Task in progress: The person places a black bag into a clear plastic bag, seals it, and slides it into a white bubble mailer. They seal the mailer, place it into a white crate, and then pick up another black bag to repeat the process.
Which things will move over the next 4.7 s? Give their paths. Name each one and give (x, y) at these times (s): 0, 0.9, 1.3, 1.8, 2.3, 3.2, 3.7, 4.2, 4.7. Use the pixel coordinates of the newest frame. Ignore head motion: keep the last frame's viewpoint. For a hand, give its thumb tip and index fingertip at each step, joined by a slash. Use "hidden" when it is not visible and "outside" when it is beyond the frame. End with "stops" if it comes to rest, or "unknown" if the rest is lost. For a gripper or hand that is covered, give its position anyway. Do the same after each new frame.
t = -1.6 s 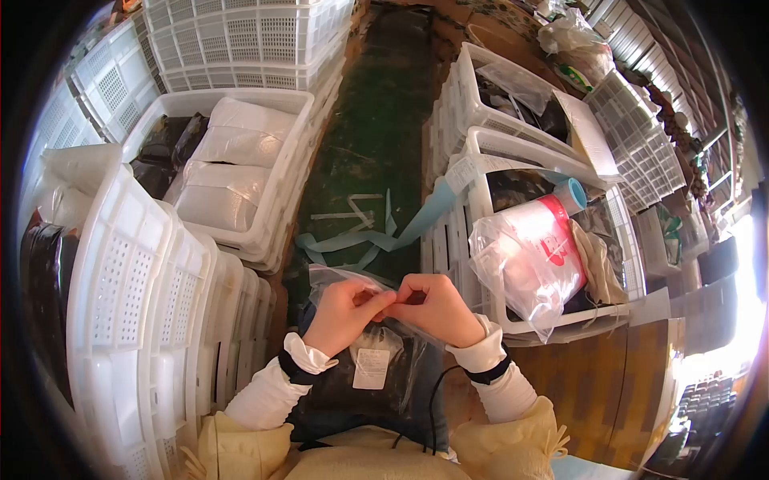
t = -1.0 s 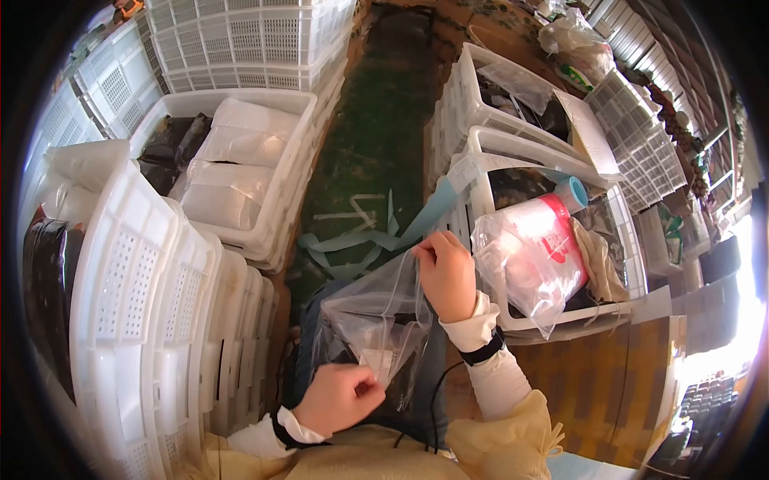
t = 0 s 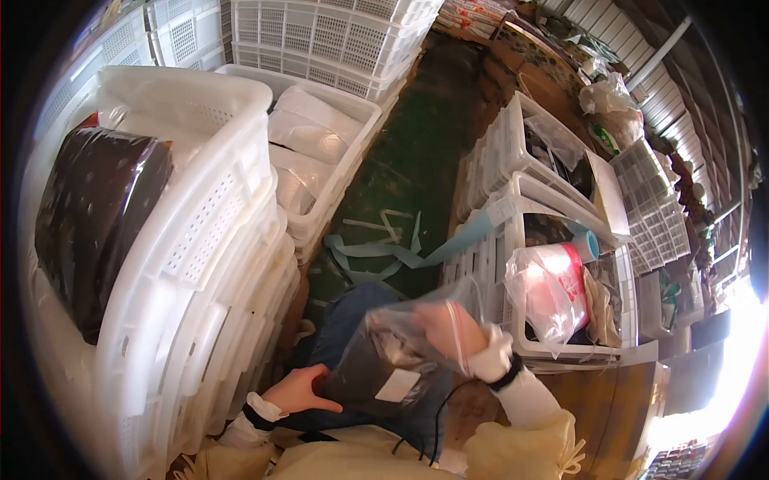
black pouch with white label: (382, 364) (457, 340) (573, 374) (574, 407) (453, 436) (406, 363) stops
clear zip bag: (402, 346) (440, 308) (355, 276) (378, 256) (359, 224) (408, 284) (432, 273) (434, 241) (418, 273)
left hand: (341, 408)/(330, 381) (383, 342)/(385, 322) (314, 272)/(314, 276) (319, 218)/(318, 214) (334, 205)/(345, 198) (320, 368)/(379, 328) (384, 282)/(412, 277) (408, 253)/(419, 252) (423, 240)/(446, 192)
right hand: (422, 323)/(420, 322) (580, 360)/(567, 355) (634, 338)/(624, 334) (639, 394)/(641, 393) (489, 413)/(482, 414) (488, 302)/(477, 274) (540, 350)/(527, 327) (604, 295)/(559, 308) (521, 313)/(522, 271)

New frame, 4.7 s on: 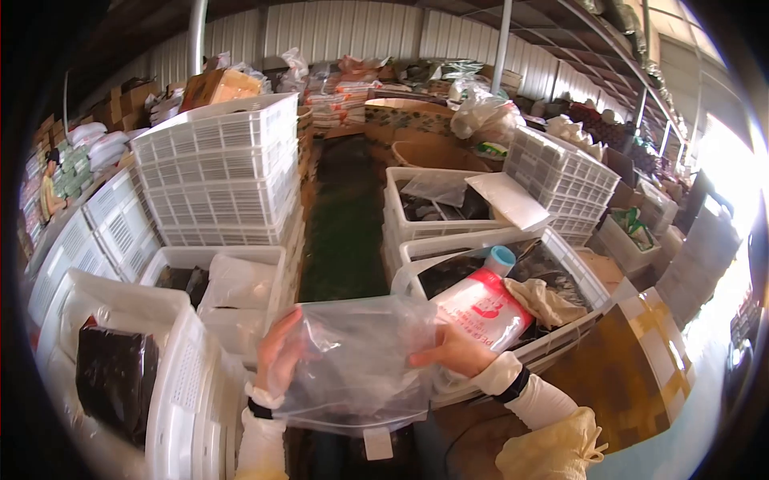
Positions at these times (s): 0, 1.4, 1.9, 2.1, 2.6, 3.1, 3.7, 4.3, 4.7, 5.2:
clear zip bag: (357, 362) (433, 206) stops
clear zip bag: hidden hidden hidden hidden (457, 309) (341, 322) (338, 331) (360, 348) (375, 364) (352, 348)
left hand: (301, 344)/(298, 311) (342, 386)/(349, 383) (360, 367)/(363, 356) (432, 339)/(437, 322) (410, 292)/(413, 294) (266, 269)/(261, 275) (323, 341)/(307, 311) (367, 377)/(363, 362) (362, 380)/(361, 377) (312, 328)/(309, 333)
right hand: (410, 358)/(400, 328) (424, 230)/(434, 215) (464, 331)/(475, 329) (466, 323)/(475, 329) (482, 328)/(484, 318) (386, 379)/(418, 318) (389, 348)/(380, 353) (373, 368)/(370, 367) (370, 376)/(370, 376) (387, 372)/(388, 379)

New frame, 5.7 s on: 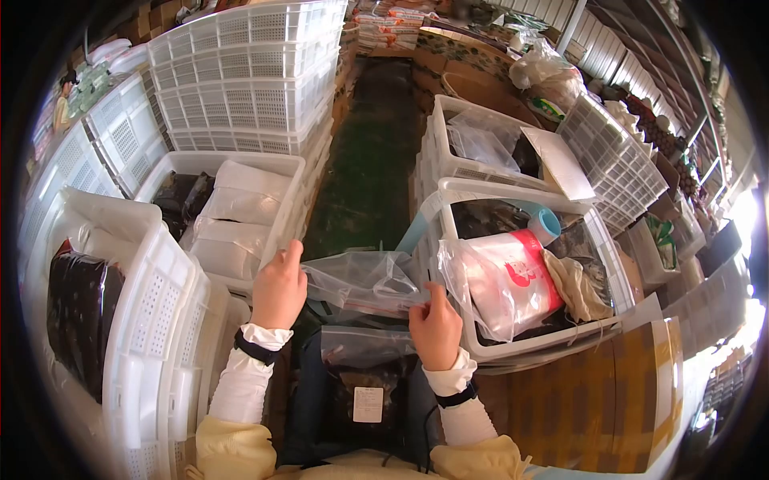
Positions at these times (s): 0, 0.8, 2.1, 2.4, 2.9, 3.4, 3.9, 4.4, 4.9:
black pouch with white label: (368, 390) (368, 390) (368, 390) (368, 390) (368, 390) (363, 393) (366, 430) (345, 444) outside
clear zip bag: (364, 283) (341, 246) (334, 252) (348, 281) (356, 289) (331, 289) (337, 297) (339, 317) (320, 377)
left hand: (300, 275)/(300, 246) (314, 203)/(303, 213) (270, 258)/(277, 222) (320, 307)/(326, 303) (319, 288)/(334, 272) (287, 288)/(302, 253) (295, 297)/(312, 266) (316, 330)/(344, 304) (307, 353)/(330, 294)
right hand: (420, 302)/(425, 296) (340, 277)/(359, 282) (408, 254)/(398, 219) (382, 297)/(378, 300) (392, 290)/(390, 277) (377, 348)/(392, 334) (390, 402)/(385, 399) (621, 353)/(619, 350) (567, 215)/(595, 240)

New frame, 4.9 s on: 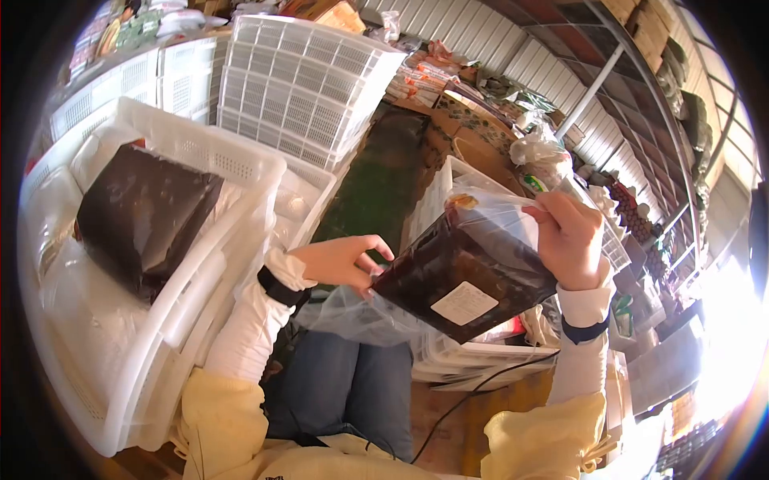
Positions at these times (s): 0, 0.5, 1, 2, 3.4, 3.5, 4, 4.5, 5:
black pouch with white label: (469, 270) (573, 278) (560, 294) (509, 285) (448, 256) (450, 258) (445, 267) (443, 284) (434, 302)
clear zip bag: (367, 318) (412, 332) (408, 342) (422, 342) (409, 339) (409, 341) (409, 341) (411, 332) (408, 331)
left hand: (367, 294)/(389, 259) (388, 305)/(402, 263) (389, 329)/(386, 284) (357, 335)/(332, 268) (394, 332)/(379, 264) (397, 329)/(384, 265) (407, 317)/(389, 258) stops
right hand: (536, 204)/(543, 208) (561, 195)/(576, 208) (504, 170)/(502, 166) (518, 92)/(513, 34) (452, 328)/(453, 280) (452, 327)/(453, 281) (447, 319)/(447, 281) (449, 308)/(446, 279) (445, 303)/(441, 286)

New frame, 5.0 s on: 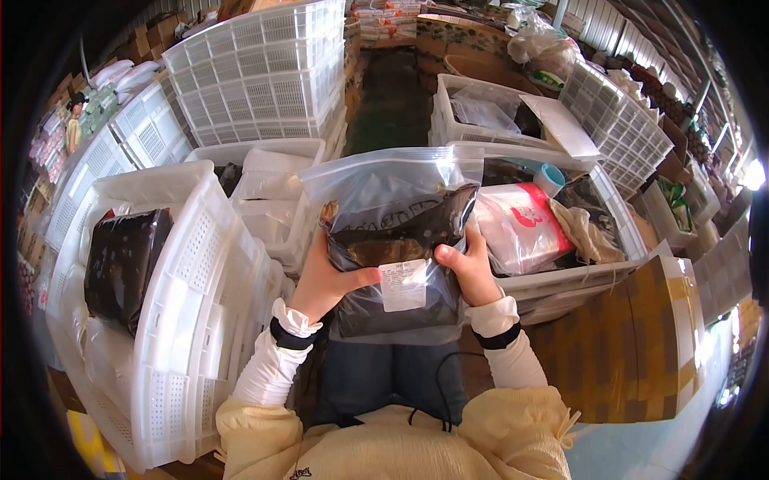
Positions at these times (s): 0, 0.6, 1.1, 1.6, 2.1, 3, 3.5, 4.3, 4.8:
black pouch with white label: (396, 258) (389, 278) (388, 305) (390, 314) (388, 316) (387, 296) (388, 308) (392, 314) (390, 321)
clear zip bag: (396, 294) (389, 298) (389, 320) (392, 326) (390, 322) (389, 303) stops
left hand: (382, 275)/(353, 215) (377, 260)/(355, 227) (363, 268)/(352, 250) (367, 272)/(361, 271) (340, 257)/(349, 259) (364, 254)/(363, 247) (352, 252)/(357, 253) (356, 248)/(360, 253) (367, 286)/(365, 277)
right hand: (434, 249)/(433, 225) (433, 227)/(427, 229) (424, 239)/(412, 248) (416, 252)/(414, 258) (421, 267)/(414, 270) (409, 245)/(408, 244) (421, 246)/(412, 252) (431, 250)/(430, 254) (425, 266)/(422, 270)

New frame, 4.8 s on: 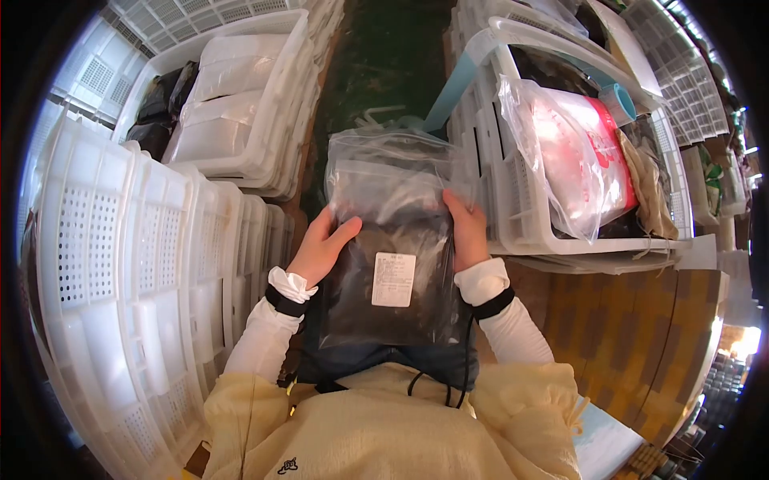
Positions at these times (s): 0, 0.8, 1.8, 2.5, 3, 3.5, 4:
clear zip bag: (390, 244) (396, 237) (395, 237) (396, 237) (396, 232) stops
left hand: (358, 220)/(356, 199) (324, 341)/(321, 326) (326, 343)/(325, 313) (339, 339)/(337, 333) (316, 285)/(314, 264) (339, 150)/(347, 149) (323, 124)/(329, 128)
right hand: (448, 190)/(441, 192) (456, 206)/(446, 197) (437, 290)/(446, 266) (451, 263)/(451, 240) (457, 185)/(449, 186) (468, 153)/(460, 150) (473, 143)/(470, 142)

